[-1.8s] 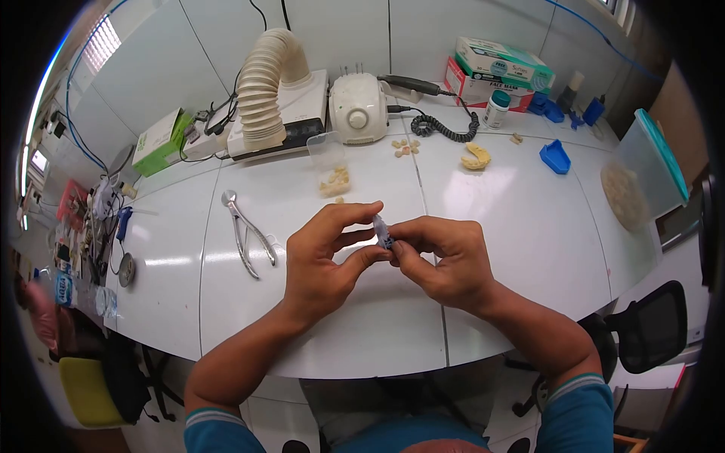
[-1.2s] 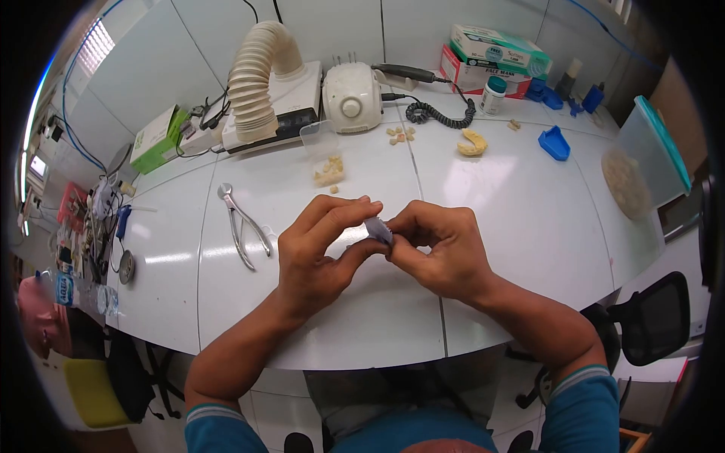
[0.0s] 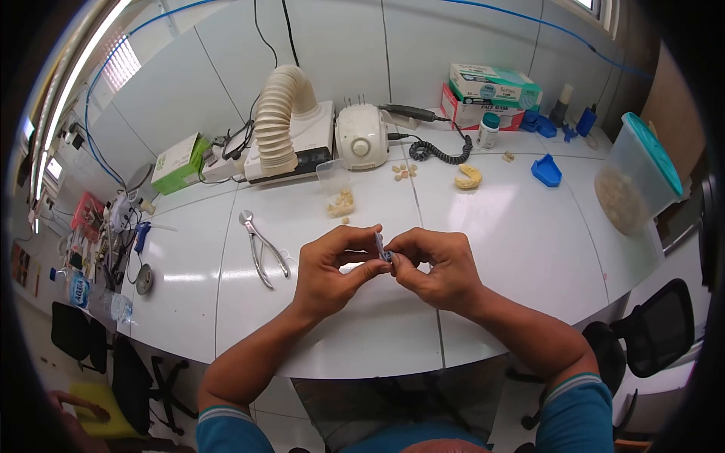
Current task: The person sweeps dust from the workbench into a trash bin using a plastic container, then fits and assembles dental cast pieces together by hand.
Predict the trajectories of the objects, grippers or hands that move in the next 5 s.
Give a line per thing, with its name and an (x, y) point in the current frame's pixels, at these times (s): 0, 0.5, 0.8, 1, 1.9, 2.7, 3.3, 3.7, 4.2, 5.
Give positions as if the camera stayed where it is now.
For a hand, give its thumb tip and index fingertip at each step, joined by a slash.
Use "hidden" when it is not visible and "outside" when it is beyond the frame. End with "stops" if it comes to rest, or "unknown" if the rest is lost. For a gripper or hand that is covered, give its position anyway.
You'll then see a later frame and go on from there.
left hand: (383, 265)/(379, 230) (381, 261)/(378, 231) (382, 264)/(382, 235) (381, 261)/(379, 234) (382, 261)/(379, 235) (376, 260)/(366, 219) (373, 261)/(367, 213) (377, 267)/(375, 223) (380, 262)/(378, 217) (375, 261)/(380, 230)

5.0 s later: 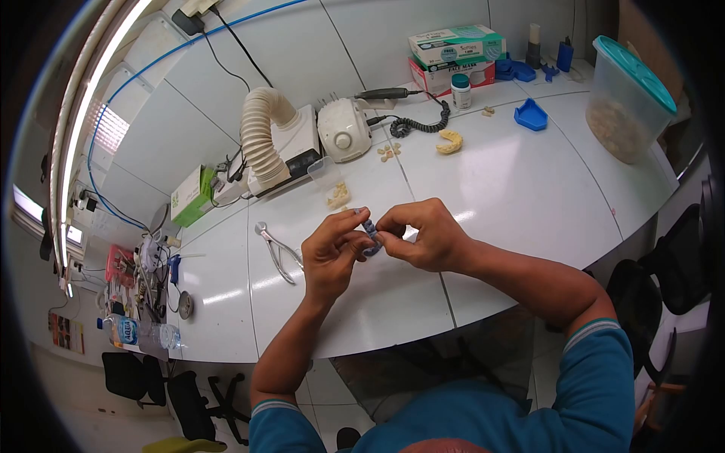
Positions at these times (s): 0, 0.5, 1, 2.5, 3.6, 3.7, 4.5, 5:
left hand: (368, 240)/(365, 213) (371, 243)/(370, 220) (375, 241)/(366, 209) (367, 231)/(372, 230) (368, 237)/(372, 234) (368, 237)/(372, 234) (364, 236)/(359, 219) (365, 240)/(365, 221)

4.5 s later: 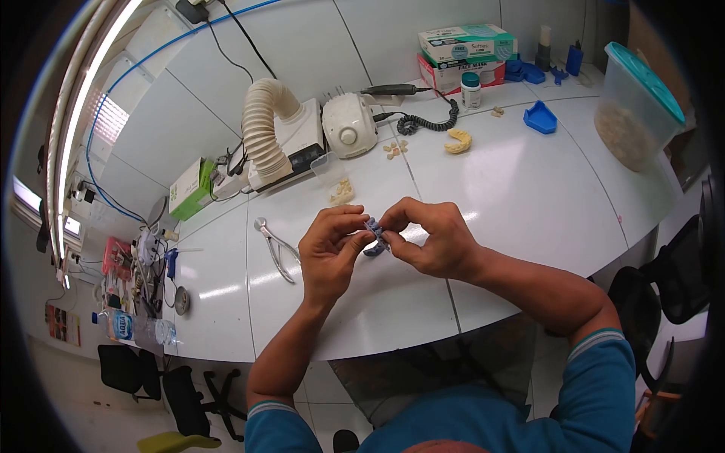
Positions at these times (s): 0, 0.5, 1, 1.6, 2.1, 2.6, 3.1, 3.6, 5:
left hand: (369, 236)/(364, 218) (370, 240)/(371, 221) (373, 244)/(375, 236) (378, 249)/(378, 243) (376, 246)/(367, 210) (375, 241)/(362, 218) (375, 238)/(371, 219) (379, 241)/(382, 240) (379, 237)/(376, 222)
right hand: (389, 237)/(387, 224) (387, 235)/(382, 225) (387, 243)/(382, 237) (388, 251)/(384, 248) (388, 238)/(380, 227) (389, 236)/(384, 217) (391, 234)/(386, 223) (387, 241)/(379, 227) (390, 232)/(382, 219)

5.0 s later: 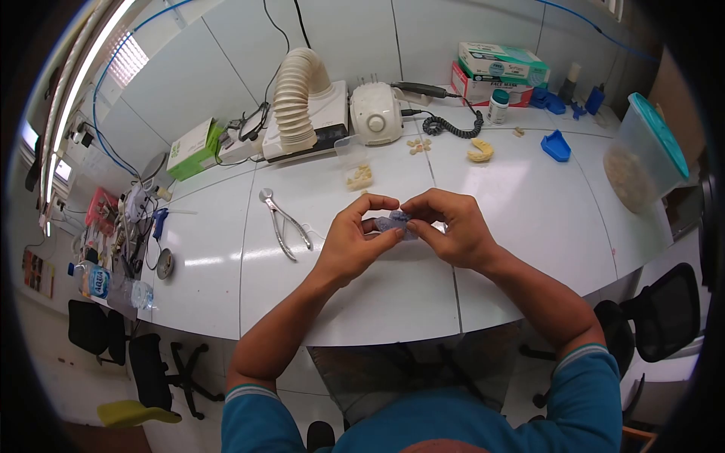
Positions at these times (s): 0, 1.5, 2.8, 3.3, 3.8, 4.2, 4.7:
blue-gray dental cast: (395, 223) (412, 219) (415, 227) (414, 225) (414, 216) (413, 217) (412, 224)
right hand: (413, 223)/(407, 208) (411, 227)/(407, 214) (413, 231)/(413, 222) (412, 231)/(411, 229) (412, 224)/(408, 215) (413, 224)/(407, 211) (412, 231)/(411, 220)

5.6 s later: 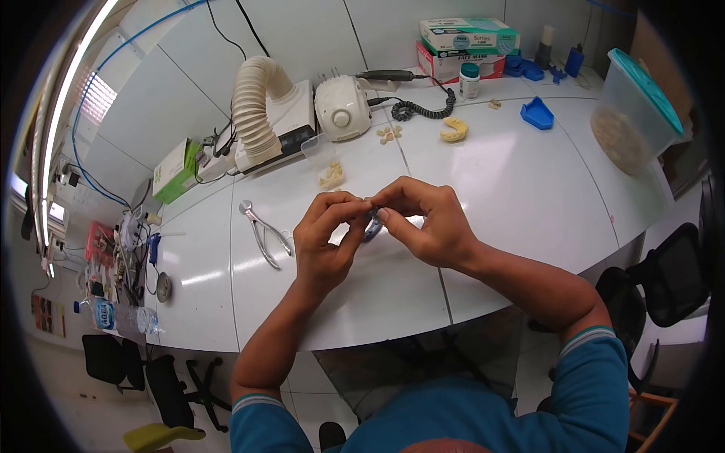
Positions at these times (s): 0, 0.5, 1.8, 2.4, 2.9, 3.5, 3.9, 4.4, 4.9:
blue-gray dental cast: (373, 222) (366, 209) (369, 212) (372, 214) (373, 215) (374, 213) (376, 213) (367, 212) (369, 213)
left hand: (361, 219)/(365, 206) (369, 223)/(357, 199) (369, 222)/(366, 204) (373, 228)/(370, 212) (375, 229)/(372, 214) (377, 229)/(372, 211) (377, 229)/(374, 212) (365, 216)/(363, 202) (367, 216)/(364, 205)
right hand: (385, 218)/(378, 206) (382, 218)/(376, 201) (384, 216)/(374, 206) (383, 224)/(381, 217) (384, 227)/(385, 219) (385, 223)/(386, 219) (385, 224)/(388, 220) (382, 218)/(374, 210) (382, 219)/(378, 212)

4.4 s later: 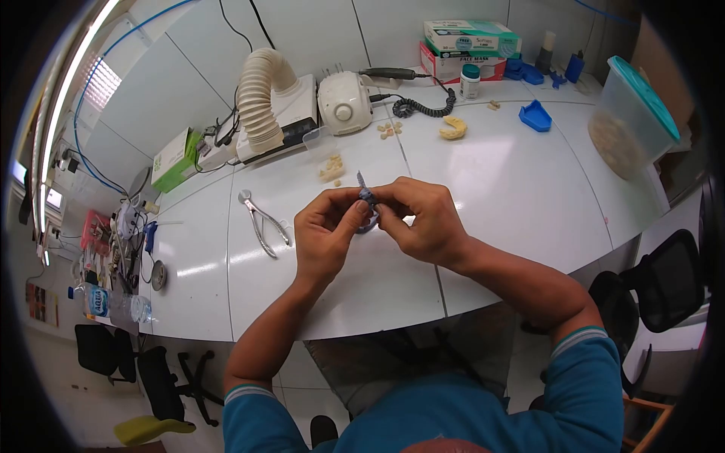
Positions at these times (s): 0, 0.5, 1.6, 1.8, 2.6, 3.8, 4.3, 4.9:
blue-gray dental cast: (367, 202) (369, 203) (368, 201) (368, 201) (364, 206) (335, 195) (348, 204) (351, 206)
left hand: (364, 205)/(363, 193) (366, 206)/(364, 195) (371, 214)/(362, 194) (371, 214)/(365, 194) (364, 210)/(355, 192) (341, 201)/(340, 186) (352, 215)/(352, 199) (353, 214)/(352, 205)
right hand: (382, 208)/(374, 199) (381, 209)/(377, 202) (381, 216)/(367, 191) (381, 218)/(368, 195) (380, 208)/(371, 186) (355, 195)/(340, 182) (373, 209)/(360, 194) (373, 208)/(369, 197)

